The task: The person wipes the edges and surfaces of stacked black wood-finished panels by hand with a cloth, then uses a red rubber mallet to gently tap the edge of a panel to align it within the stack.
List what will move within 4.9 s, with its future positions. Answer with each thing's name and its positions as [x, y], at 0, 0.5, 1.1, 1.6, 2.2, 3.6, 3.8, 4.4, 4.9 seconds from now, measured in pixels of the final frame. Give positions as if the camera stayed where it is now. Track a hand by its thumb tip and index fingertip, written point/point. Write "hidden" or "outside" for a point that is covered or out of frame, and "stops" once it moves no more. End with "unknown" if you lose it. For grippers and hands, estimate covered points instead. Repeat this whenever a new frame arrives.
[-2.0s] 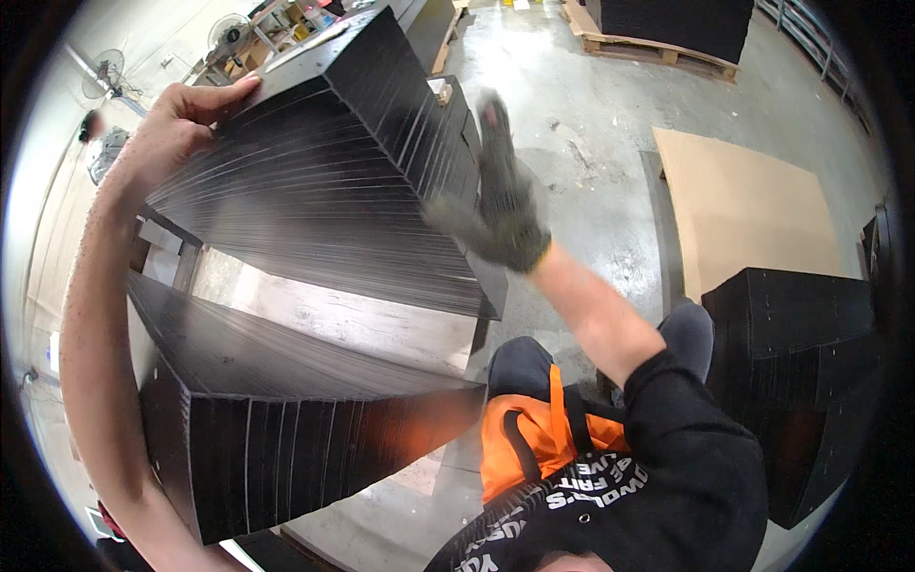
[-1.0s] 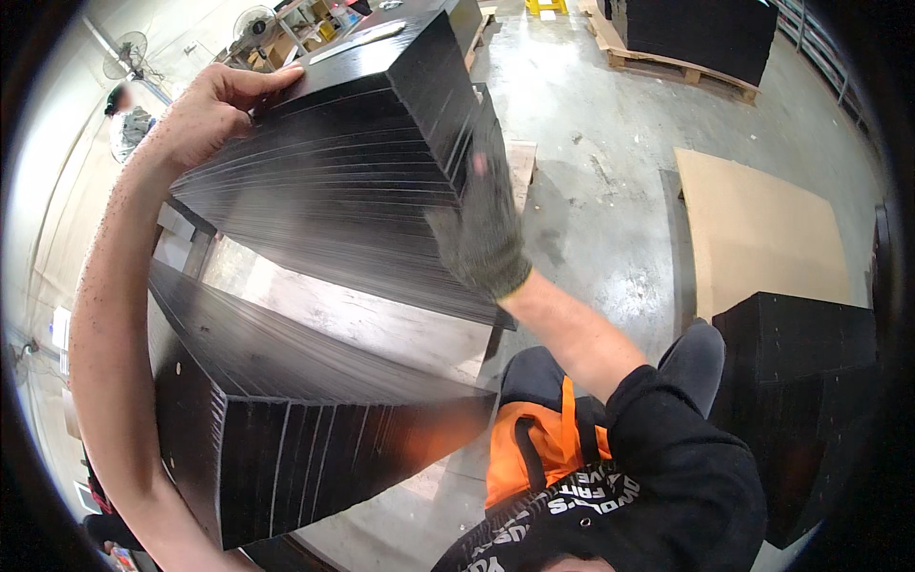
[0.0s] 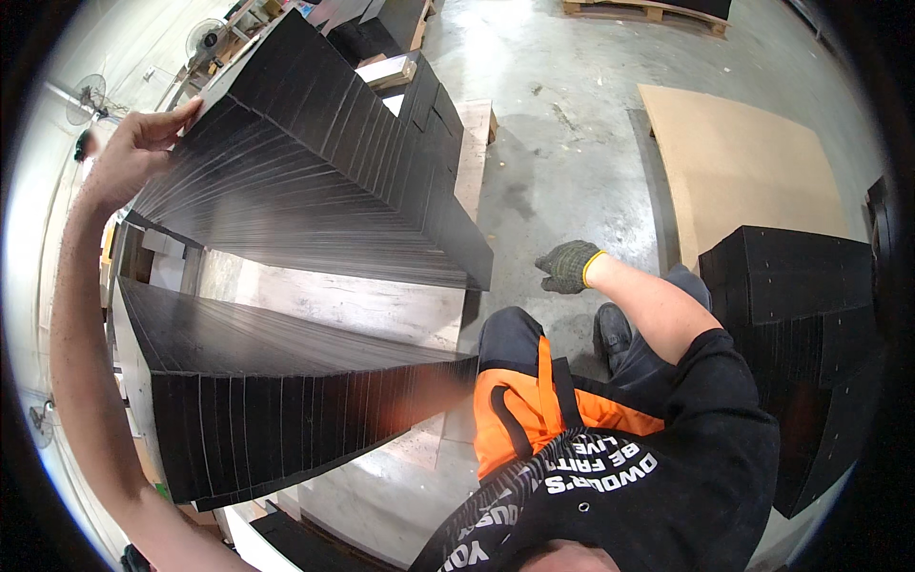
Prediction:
flat metal scraper blade: [227, 67] [227, 67] [227, 67] hidden hidden [366, 535] [484, 364] [408, 93] [421, 95]
left hand: [167, 169]/[203, 108] [158, 147]/[188, 105] [182, 130]/[183, 81] [190, 132]/[197, 93] [209, 152]/[206, 82] [352, 537]/[319, 516] [442, 379]/[445, 377] [374, 131]/[370, 124] [381, 126]/[380, 119]
right hand: [547, 286]/[545, 267] [547, 287]/[542, 262] [538, 271]/[539, 259] [544, 267]/[545, 251] [550, 266]/[548, 248] [523, 244]/[518, 221] [489, 171]/[493, 150] [289, 56]/[286, 26] [271, 52]/[295, 24]

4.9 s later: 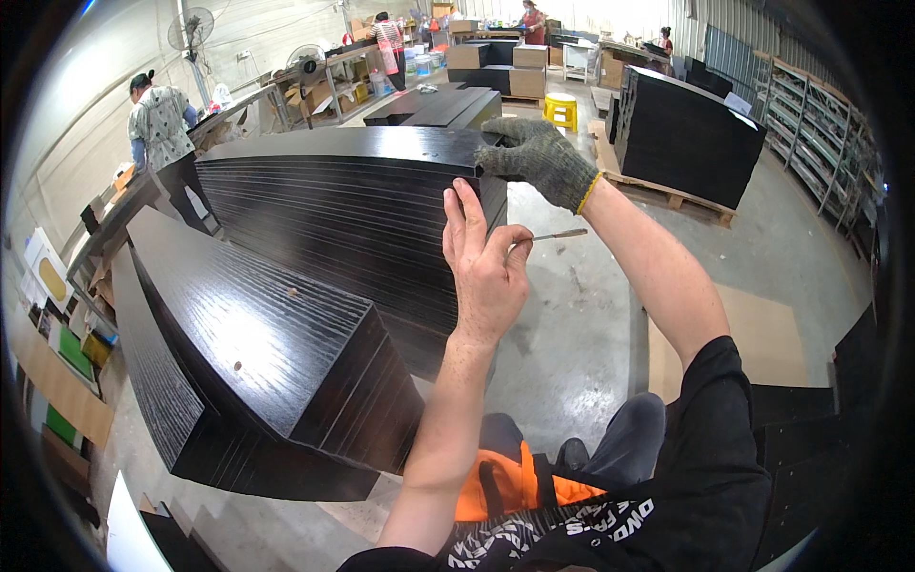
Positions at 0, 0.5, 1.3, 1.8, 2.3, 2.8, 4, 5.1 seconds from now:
flat metal scraper blade: [550, 236] [556, 241] [558, 241] [559, 243] [553, 243] [548, 236] [547, 259] [530, 410]
left hand: [520, 244]/[523, 239] [527, 246]/[530, 240] [527, 248]/[531, 240] [527, 246]/[532, 240] [524, 248]/[526, 244] [518, 246]/[520, 243] [515, 269]/[521, 263] [528, 411]/[526, 399]
right hand: [482, 154]/[484, 137] [455, 185]/[479, 147] [484, 173]/[453, 169] [490, 163]/[471, 134] [475, 194]/[488, 129] [477, 177]/[496, 131] [463, 196]/[502, 129] [551, 415]/[548, 410]

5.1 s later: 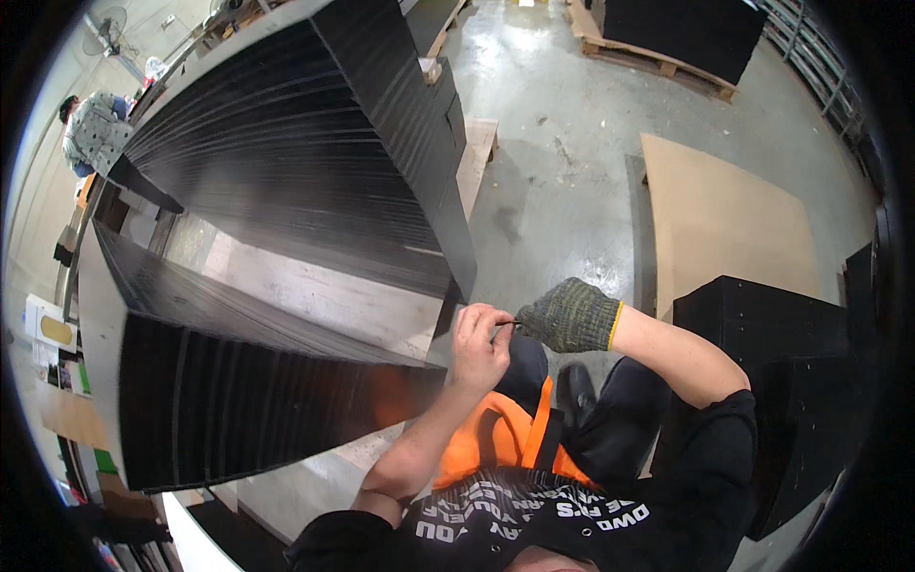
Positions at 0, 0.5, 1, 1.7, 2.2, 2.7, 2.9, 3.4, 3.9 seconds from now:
flat metal scraper blade: [510, 323] [478, 319] [470, 309] [473, 291] [462, 299] [451, 307] [446, 311] [457, 310] [471, 313]
left hand: [507, 328]/[501, 315] [573, 415]/[579, 393] [563, 431]/[580, 403] [555, 443]/[573, 416] [547, 436]/[566, 409] stops
right hand: [535, 331]/[533, 323] [502, 319]/[505, 316] [489, 310]/[489, 305] [485, 283]/[480, 275] [475, 257]/[465, 246] [482, 244]/[466, 225] [483, 303]/[478, 293] [479, 297]/[469, 286] [488, 313]/[486, 307]

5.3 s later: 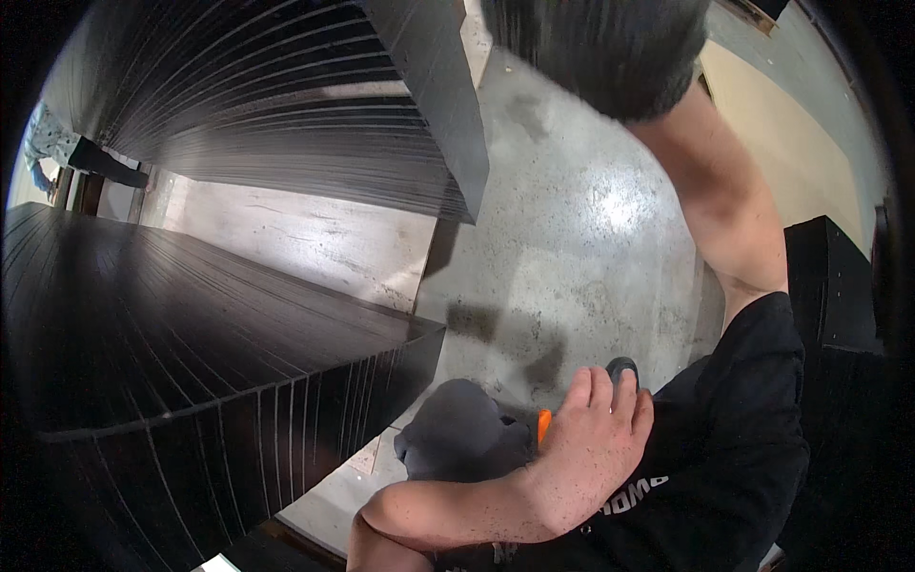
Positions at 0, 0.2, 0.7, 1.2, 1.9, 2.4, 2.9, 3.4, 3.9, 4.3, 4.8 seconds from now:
flat metal scraper blade: hidden [483, 248] [477, 227] [473, 193] [405, 35] [470, 228] [475, 243] hidden hidden hidden [474, 235]
right hand: [494, 149]/[462, 113] [515, 242]/[512, 233] [501, 221]/[501, 216] [505, 208]/[486, 194] [491, 142]/[464, 125] [504, 222]/[501, 216] [511, 228]/[502, 220] [493, 179]/[472, 167] [488, 150]/[456, 124] [513, 97]/[479, 93] [505, 244]/[506, 237]

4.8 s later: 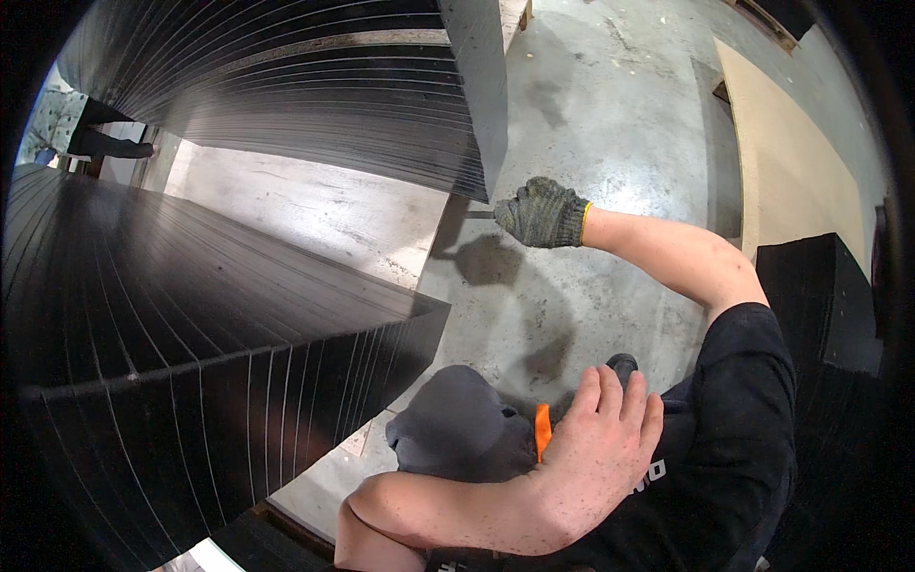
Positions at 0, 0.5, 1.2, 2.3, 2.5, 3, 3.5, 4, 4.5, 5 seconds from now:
flat metal scraper blade: [483, 214] [455, 42] outside [405, 451] [373, 484] [365, 514] [305, 477] [324, 479] [361, 412] [560, 181]
left hand: [627, 442]/[648, 391] [624, 442]/[647, 392] [636, 434]/[656, 385] [286, 523]/[350, 369] [264, 527]/[326, 341] [245, 555]/[256, 365] [222, 512]/[277, 274] [240, 462]/[391, 247] [340, 368]/[418, 205] [711, 493]/[678, 340]
right hand: [515, 226]/[516, 219] [509, 137]/[474, 104] [544, 90]/[524, 64] [406, 260]/[383, 220] [414, 238]/[384, 209] [489, 230]/[485, 195] [458, 195]/[502, 148] [412, 136]/[469, 71] [525, 393]/[501, 315] [595, 217]/[572, 182]

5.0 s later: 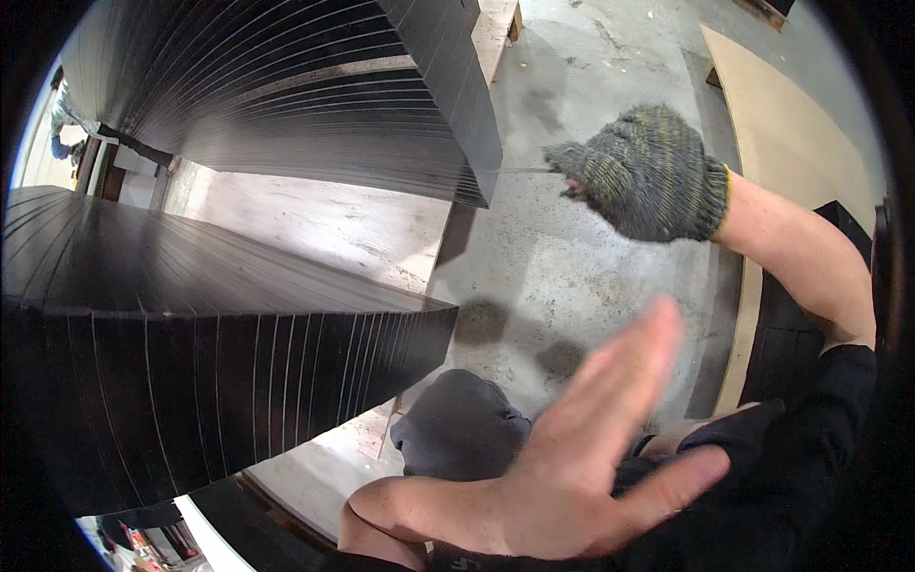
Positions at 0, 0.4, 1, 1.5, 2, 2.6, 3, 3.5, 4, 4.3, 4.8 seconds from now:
flat metal scraper blade: [535, 170] [571, 161] [596, 93] [698, 141] [764, 187] stops
red rubber mallet: hidden hidden hidden hidden outside outside outside hidden outside outside [513, 22]
left hand: [701, 459]/[657, 306] [675, 410]/[656, 332] [656, 367]/[637, 300] [670, 387]/[670, 309] [641, 329]/[615, 283] [626, 335]/[605, 284] [631, 368]/[623, 303] [609, 403]/[615, 331] [616, 427]/[632, 351] [617, 429]/[634, 356] [616, 450]/[640, 378]
right hand: [586, 209]/[561, 177] [582, 177]/[587, 172] [590, 99]/[588, 97] [763, 173]/[763, 168] outside outside outside outside [510, 13]/outside [492, 29]/[499, 11] [505, 93]/[513, 80]

